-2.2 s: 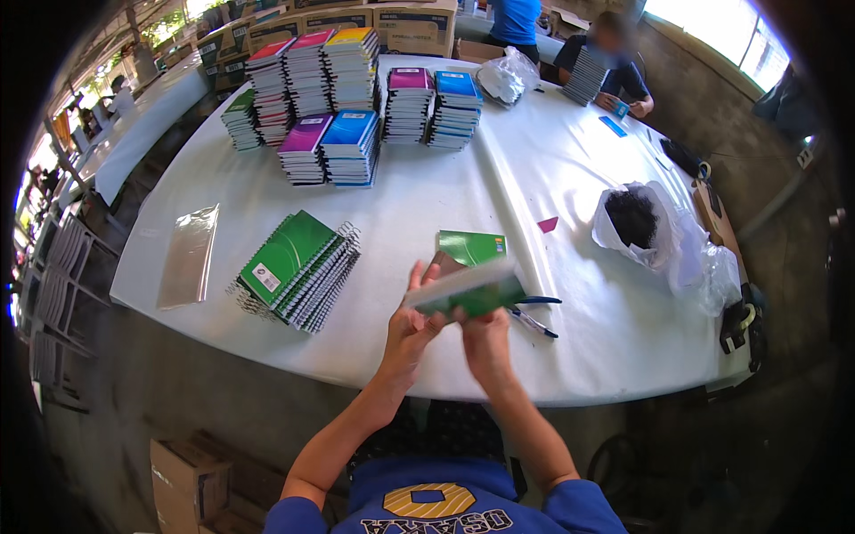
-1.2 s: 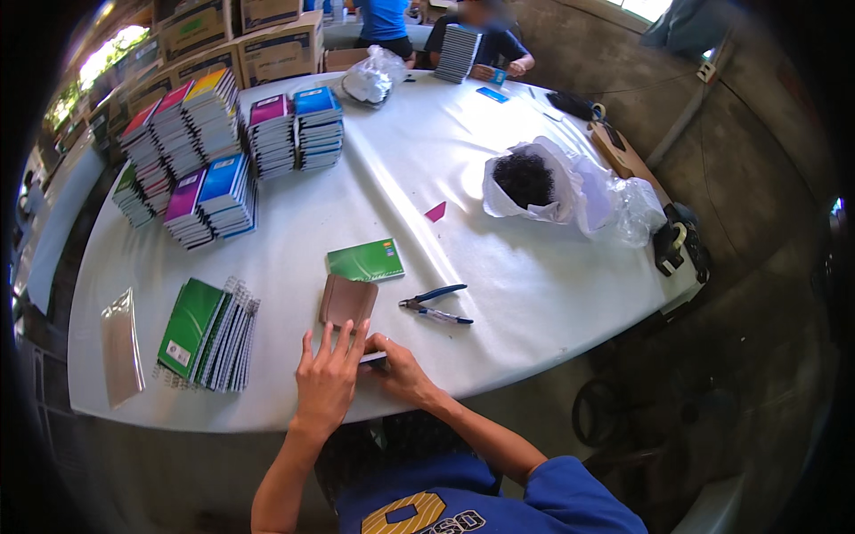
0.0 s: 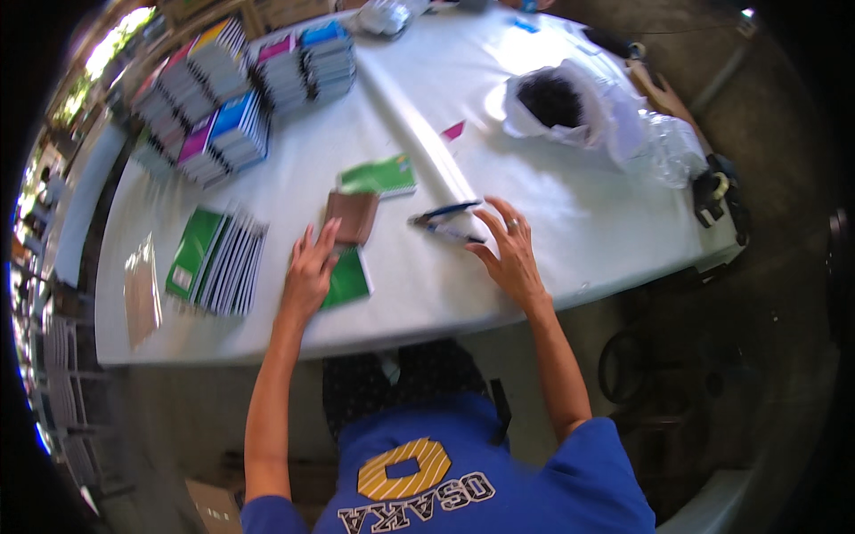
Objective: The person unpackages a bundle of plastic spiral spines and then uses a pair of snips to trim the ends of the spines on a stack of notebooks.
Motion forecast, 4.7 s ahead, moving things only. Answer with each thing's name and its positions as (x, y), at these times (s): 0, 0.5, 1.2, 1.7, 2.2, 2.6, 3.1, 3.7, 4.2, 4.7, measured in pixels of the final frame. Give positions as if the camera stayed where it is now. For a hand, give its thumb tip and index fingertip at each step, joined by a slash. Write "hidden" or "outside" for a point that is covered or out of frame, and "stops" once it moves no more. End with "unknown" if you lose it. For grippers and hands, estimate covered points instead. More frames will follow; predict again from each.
blue-handled snips: (448, 222) (446, 221) (447, 231) (652, 204) (722, 169) (694, 152) (728, 120) (625, 166) (603, 137) (663, 275)
white paper package of black spirals: hidden hidden (686, 144) (686, 144) (686, 144) (678, 160) (709, 130) (596, 199) (583, 198) (587, 191)
left hand: (333, 260)/(336, 222) (345, 256)/(340, 217) (337, 286)/(331, 240) (446, 207)/(463, 158) (703, 205)/(710, 177) (677, 138)/(651, 141) (701, 128)/(677, 119) (595, 205)/(557, 195) (561, 163)/(516, 157) (561, 163)/(520, 153)
right hand: (479, 241)/(485, 213) (450, 236)/(454, 204) (448, 258)/(452, 221) (641, 216)/(654, 211) (715, 167)/(717, 174) (688, 151)/(690, 162) (720, 119)/(720, 128) (612, 180)/(615, 179) (598, 144)/(593, 148) (647, 269)/(647, 283)

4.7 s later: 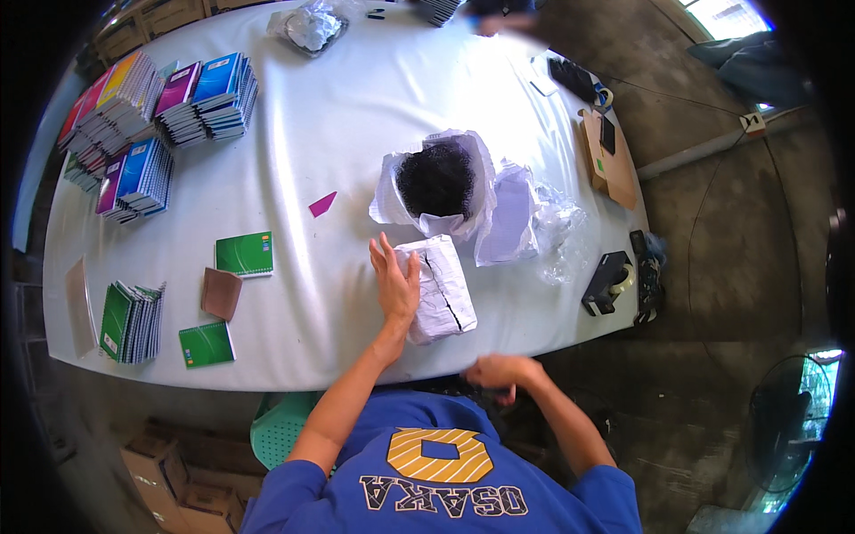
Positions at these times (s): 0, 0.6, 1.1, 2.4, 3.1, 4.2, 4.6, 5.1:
blue-handled snips: (481, 387) (532, 294) (536, 303) stops
white paper package of black spirals: (436, 288) (434, 288) (423, 290) (431, 293) (440, 289) (452, 276) stops
black spiral coil: hidden hidden hidden hidden hidden (409, 281) (339, 282) (368, 276)
left hand: (416, 256)/(380, 236) (418, 264)/(387, 239) (398, 268)/(382, 242) (400, 316)/(378, 297) (417, 310)/(391, 283) (439, 302)/(420, 274) (272, 338)/(267, 308) (214, 364)/(187, 333)
right hand: (470, 375)/(471, 382) (521, 299)/(535, 276) (434, 248)/(432, 237) (482, 278)/(489, 273) (472, 273)/(471, 265) (418, 296)/(416, 277) (351, 291)/(348, 280) (226, 349)/(212, 324)

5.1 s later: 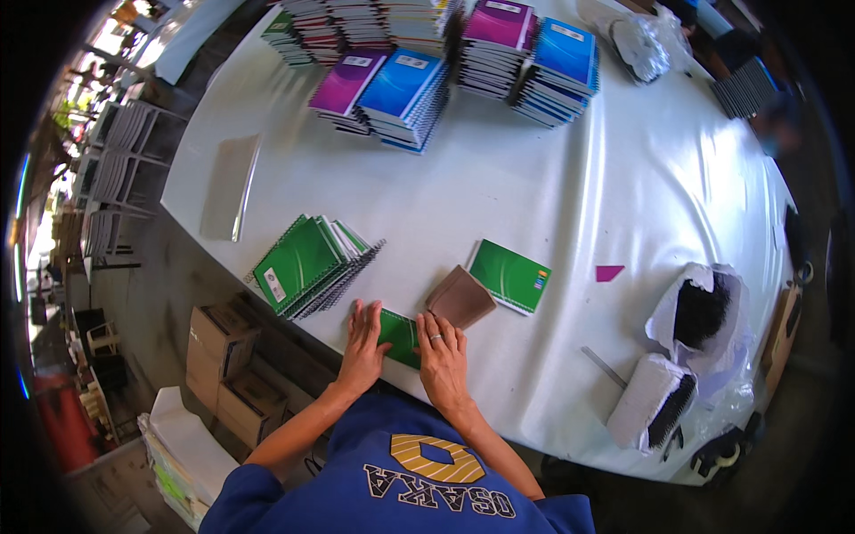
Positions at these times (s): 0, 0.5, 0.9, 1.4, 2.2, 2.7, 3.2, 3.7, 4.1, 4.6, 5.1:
green notebook: (398, 338) (400, 363) (415, 380) (424, 376) (425, 377) (423, 373) (415, 370) (430, 367) (423, 373) (429, 370) (430, 373)
brown rubber pad: (461, 298) (461, 298) (461, 298) (461, 298) (461, 298) (461, 298) (487, 344) (472, 395) (460, 375) (469, 364) (445, 369)
black spiral coil: (604, 366) (604, 366) (604, 366) (608, 375) (474, 393) (470, 392) (477, 402) (481, 403) (456, 407) (453, 383) (438, 384)
left hand: (387, 344)/(377, 304) (394, 368)/(400, 319) (405, 375)/(413, 334) (439, 380)/(464, 358) (444, 373)/(466, 351) (447, 387)/(471, 359) (425, 370)/(443, 332) (434, 369)/(462, 322) (430, 365)/(459, 331) (430, 363)/(417, 289) (432, 360)/(419, 293)
right hand: (421, 350)/(423, 321) (421, 372)/(417, 362) (435, 373)/(441, 371) (595, 355)/(600, 347) (467, 384)/(465, 380) (478, 384)/(476, 378) (476, 367)/(477, 330) (486, 419)/(470, 382) (476, 404)/(463, 367) (465, 391)/(459, 352) (454, 392)/(441, 360)

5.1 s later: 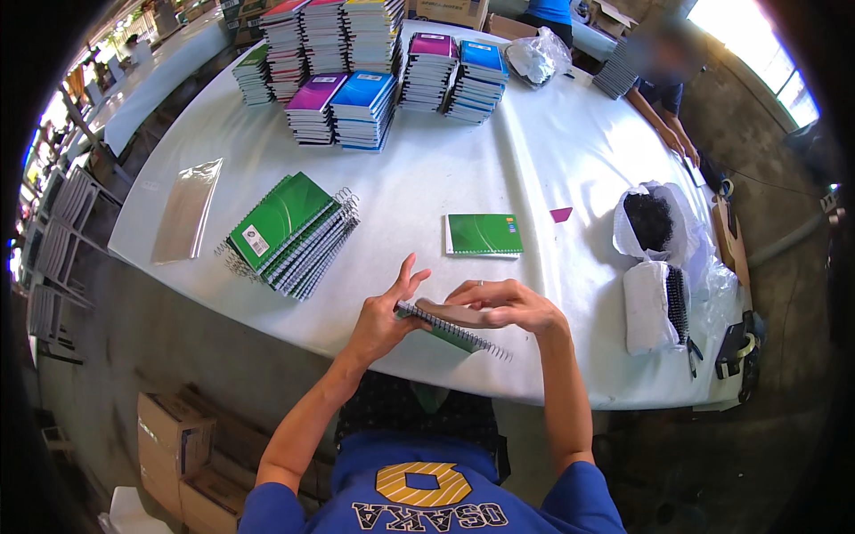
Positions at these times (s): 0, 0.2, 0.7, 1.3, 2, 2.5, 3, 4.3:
green notebook: (441, 331) (442, 329) (432, 324) (451, 322) (434, 276) (434, 279) (434, 277) (255, 229)
blue-handled snips: (693, 356) (693, 356) (693, 356) (693, 356) (681, 344) (544, 361) (439, 331) (578, 298)
brown rubber pad: (457, 314) (460, 308) (496, 282) stops
black spiral coil: (456, 331) (452, 325) (429, 316) (450, 311) (434, 280) (438, 283) (438, 280) hidden
left hand: (435, 327)/(407, 251) (435, 325)/(403, 250) (423, 330)/(425, 272) (425, 329)/(431, 297) (407, 297)/(419, 260) (432, 307)/(425, 266) (419, 307)/(420, 266) (242, 197)/(258, 178)
right hand: (481, 317)/(450, 304) (469, 312)/(450, 302) (447, 323)/(446, 302) (479, 333)/(488, 308) (686, 351)/(696, 339) (546, 363)/(555, 340) (437, 345)/(439, 315) (306, 246)/(293, 226)

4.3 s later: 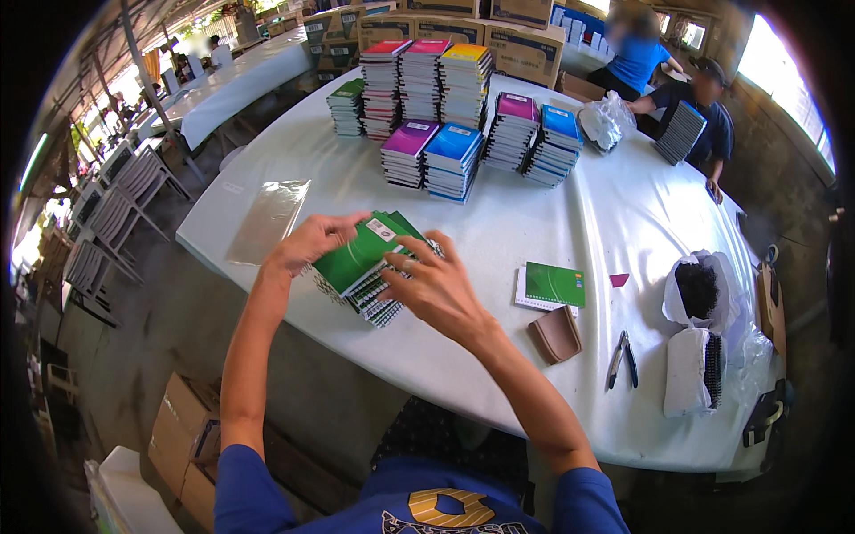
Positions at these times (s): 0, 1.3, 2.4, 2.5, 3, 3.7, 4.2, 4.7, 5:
green notebook: (553, 286) (546, 290) (531, 367) (533, 367) (529, 368) (524, 369) (526, 367) (524, 366) (517, 362)
black spiral coil: hidden hidden hidden hidden hidden (616, 364) (576, 371) stops
left hand: (347, 221)/(359, 207) (514, 322)/(496, 270) (531, 379)/(545, 321) (528, 376)/(551, 337) unknown
right hand: (404, 278)/(397, 259) (542, 294)/(550, 277) (514, 375)/(528, 361) (532, 375)/(545, 356) (707, 343)/(715, 345) (616, 368)/(614, 353) (556, 371)/(562, 359) (552, 377)/(559, 365) (556, 379)/(564, 365)

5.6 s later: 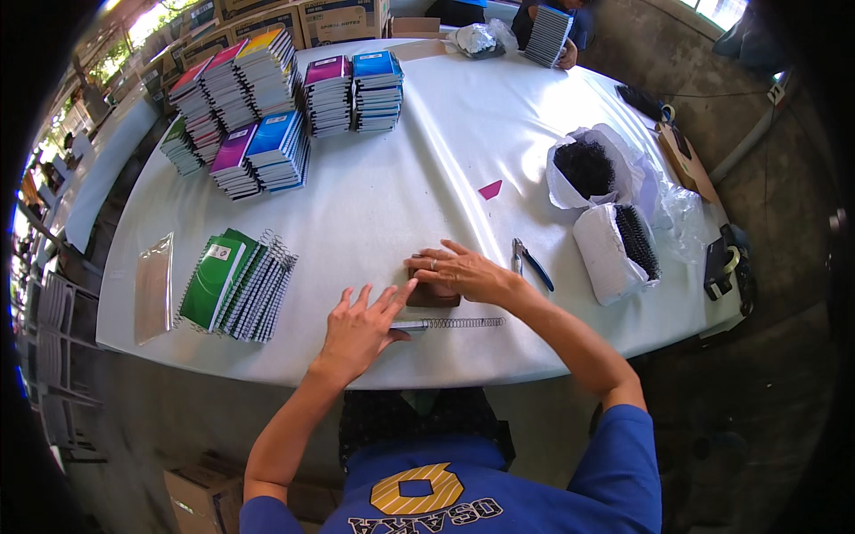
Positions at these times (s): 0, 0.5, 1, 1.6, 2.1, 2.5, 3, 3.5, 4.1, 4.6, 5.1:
green notebook: (395, 327) (387, 324) (388, 325) (381, 322) (383, 321) (382, 323) (387, 323) (378, 324) (380, 334) (399, 318) (369, 302)
blue-handled snips: (528, 264) (528, 264) (528, 264) (528, 264) (528, 264) (528, 264) (528, 264) (528, 264) (528, 264) (521, 261) (376, 344)
brown rubber pad: (433, 284) (426, 287) (420, 301) (400, 305) (389, 296) (386, 290) (413, 268) stops
black spiral coil: (461, 323) (454, 321) (447, 322) (431, 320) (402, 320) (391, 318) (394, 315) (382, 316) (382, 321) (400, 308) (373, 298)
left hand: (402, 337)/(407, 284) (390, 334)/(393, 275) (396, 334)/(392, 272) (382, 328)/(346, 257) (380, 322)/(336, 263) (370, 322)/(344, 269) (370, 330)/(365, 285) (365, 333)/(351, 276) (372, 336)/(356, 286) (383, 332)/(376, 292) (359, 331)/(346, 287)
right hand: (443, 287)/(420, 277) (444, 309)/(424, 274) (445, 310)/(423, 301) (423, 303)/(408, 296) (419, 295)/(395, 293) (396, 296)/(389, 284) (515, 275)/(532, 251) (398, 321)/(388, 314) (394, 327)/(387, 318) (519, 276)/(528, 251) (388, 360)/(372, 331)

